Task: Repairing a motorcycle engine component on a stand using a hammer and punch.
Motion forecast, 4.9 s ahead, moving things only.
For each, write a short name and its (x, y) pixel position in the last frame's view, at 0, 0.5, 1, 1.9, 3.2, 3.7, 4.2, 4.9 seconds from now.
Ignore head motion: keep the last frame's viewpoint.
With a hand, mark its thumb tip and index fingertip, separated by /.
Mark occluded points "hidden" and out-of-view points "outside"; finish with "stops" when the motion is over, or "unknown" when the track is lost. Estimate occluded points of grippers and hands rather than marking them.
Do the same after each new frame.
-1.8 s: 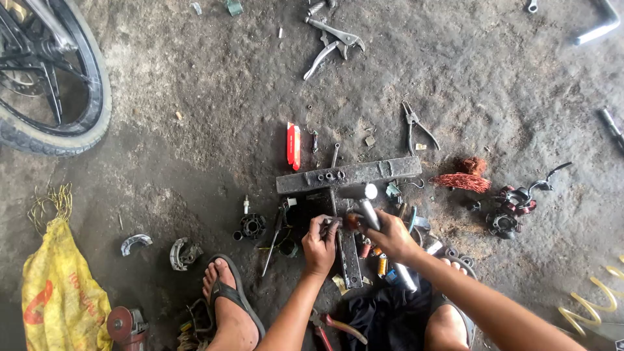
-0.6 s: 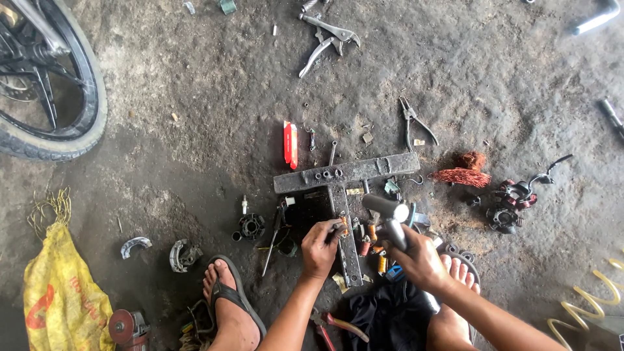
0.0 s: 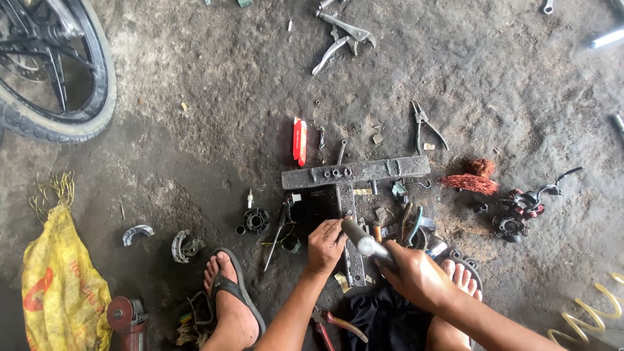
steel hammer with tubular handle: (380, 253) (382, 256) (384, 260) (400, 247) (379, 253) (385, 264) (382, 256) (398, 247)
right hand: (380, 267)/(390, 260) (381, 270)/(385, 252) (386, 271)/(386, 254) (393, 255)/(394, 235) (381, 270)/(386, 257) (382, 276)/(383, 255) (383, 270)/(389, 258) (395, 261)/(401, 254)

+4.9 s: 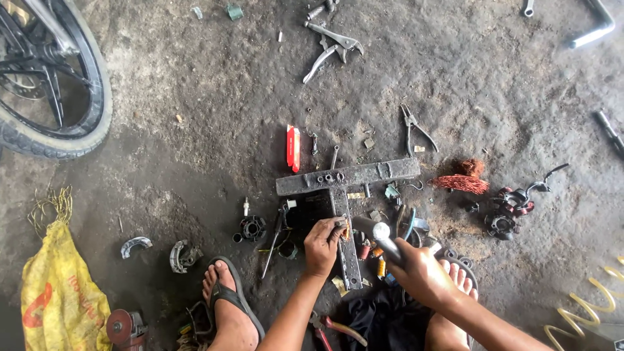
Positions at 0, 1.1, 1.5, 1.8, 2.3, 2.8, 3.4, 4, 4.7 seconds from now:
steel hammer with tubular handle: (391, 249) (382, 255) (382, 254) (377, 253) (382, 258) (389, 269) (385, 250) (391, 250) (377, 253)
right hand: (389, 263)/(395, 255) (379, 268)/(387, 257) (380, 268)/(387, 258) (378, 267)/(386, 257) (377, 268)/(386, 255) (383, 274)/(388, 258) (380, 260)/(385, 253) (386, 262)/(391, 255) (377, 263)/(385, 255)

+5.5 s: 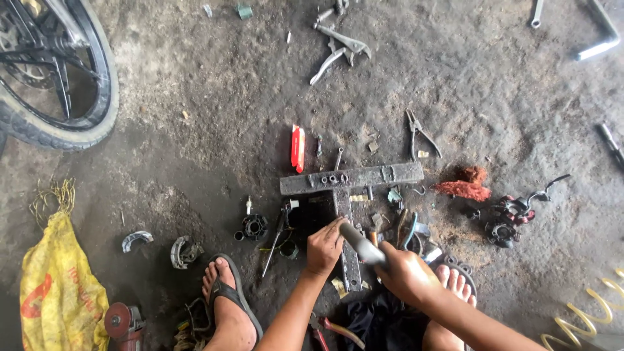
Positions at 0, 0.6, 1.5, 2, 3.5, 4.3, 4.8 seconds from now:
steel hammer with tubular handle: (379, 258) (380, 265) (396, 246) (395, 246) (375, 252) (377, 247) (421, 240)
short steel punch: hidden hidden (332, 223) (338, 226) hidden (343, 229) (326, 218)
left hand: (342, 233)/(343, 219) (340, 229)/(343, 220) (337, 220)/(336, 214) (342, 225)/(338, 216) (342, 229)/(345, 216) (343, 228)/(343, 218) (334, 219)/(335, 210)
right hand: (377, 268)/(381, 252) (375, 274)/(379, 260) (391, 259)/(397, 253) (391, 261)/(397, 254) (376, 264)/(384, 255) (378, 261)/(385, 251) (419, 251)/(428, 242)

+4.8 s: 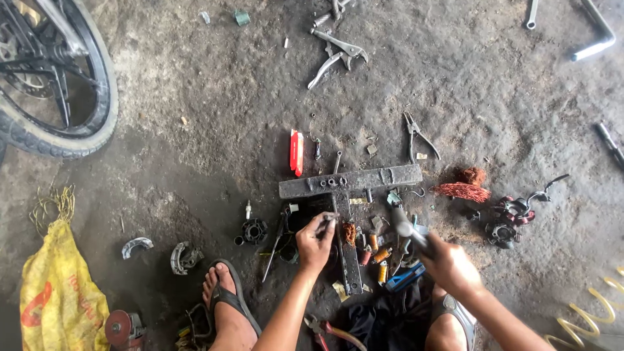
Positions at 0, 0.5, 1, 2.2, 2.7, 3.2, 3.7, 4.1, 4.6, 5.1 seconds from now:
steel hammer with tubular handle: (420, 242) (463, 253) (438, 247) (407, 253) (404, 255) (400, 254) (396, 255) (384, 255) (397, 261) (383, 253)
short steel punch: (326, 221) (334, 220) (341, 232) (358, 230) (354, 230) (348, 228) (349, 231) (348, 232) stops
left hand: (333, 222)/(334, 213) (342, 220)/(338, 209) (347, 232)/(346, 219) (355, 236)/(363, 225) (352, 232)/(355, 220) (351, 231)/(354, 219) (347, 236)/(355, 224) stops
right hand: (418, 253)/(428, 244) (460, 259)/(469, 254) (436, 255)/(445, 247) (406, 264)/(415, 254) (403, 268)/(409, 258) (400, 269)/(406, 258) (396, 269)/(404, 260) (384, 269)/(396, 264) (388, 267)/(398, 258) (382, 266)/(392, 261)

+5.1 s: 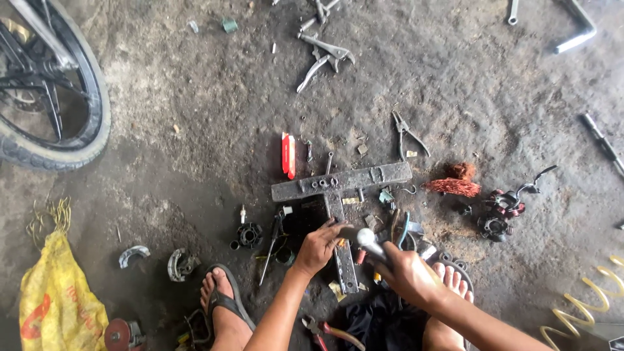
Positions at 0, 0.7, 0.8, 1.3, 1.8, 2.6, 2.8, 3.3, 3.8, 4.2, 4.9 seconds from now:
steel hammer with tubular handle: (378, 252) (379, 255) (375, 256) (367, 256) (370, 254) (376, 262) (369, 255) (371, 256) (377, 263) (366, 260) (506, 273)
left hand: (342, 235)/(348, 225) (338, 237)/(339, 224) (338, 239)/(341, 225) (337, 241)/(348, 227) (337, 239)/(338, 227) (339, 241)/(343, 229) (340, 240)/(346, 229) (335, 242)/(339, 227) (334, 243)/(337, 233) (336, 243)/(345, 231) (327, 237)/(329, 224)
right hand: (377, 265)/(387, 259) (375, 267)/(386, 258) (374, 268)/(384, 259) (368, 270)/(381, 262) (370, 268)/(383, 260) (373, 269)/(383, 256) (371, 268)/(382, 261) (372, 269)/(384, 262) (373, 271)/(381, 257) (367, 270)/(378, 260) (487, 271)/(499, 252)

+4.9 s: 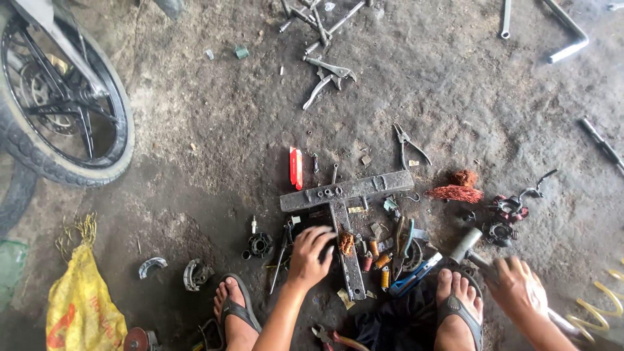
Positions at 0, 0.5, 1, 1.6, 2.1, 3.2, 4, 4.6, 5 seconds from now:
steel hammer with tubular handle: (490, 270) outside stops
small copper-wound stator coil: (346, 243) (353, 236) (338, 225) (343, 232) (348, 246) (361, 248) (353, 244) stops
left hand: (332, 246)/(333, 234) (356, 237)/(350, 228) (341, 208)/(339, 198) (335, 224)/(332, 215) (338, 238)/(335, 225) (349, 238)/(343, 225) (340, 232)/(341, 227) (344, 239)/(341, 225) (337, 230)/(335, 221)
right hand: (485, 280)/(494, 261) (465, 257)/(469, 240) (359, 218)/(362, 216) (334, 231)/(339, 207) (345, 240)/(343, 225) (359, 231)/(359, 229) (357, 224)/(350, 219) (353, 231)/(341, 215) (351, 236)/(341, 216)

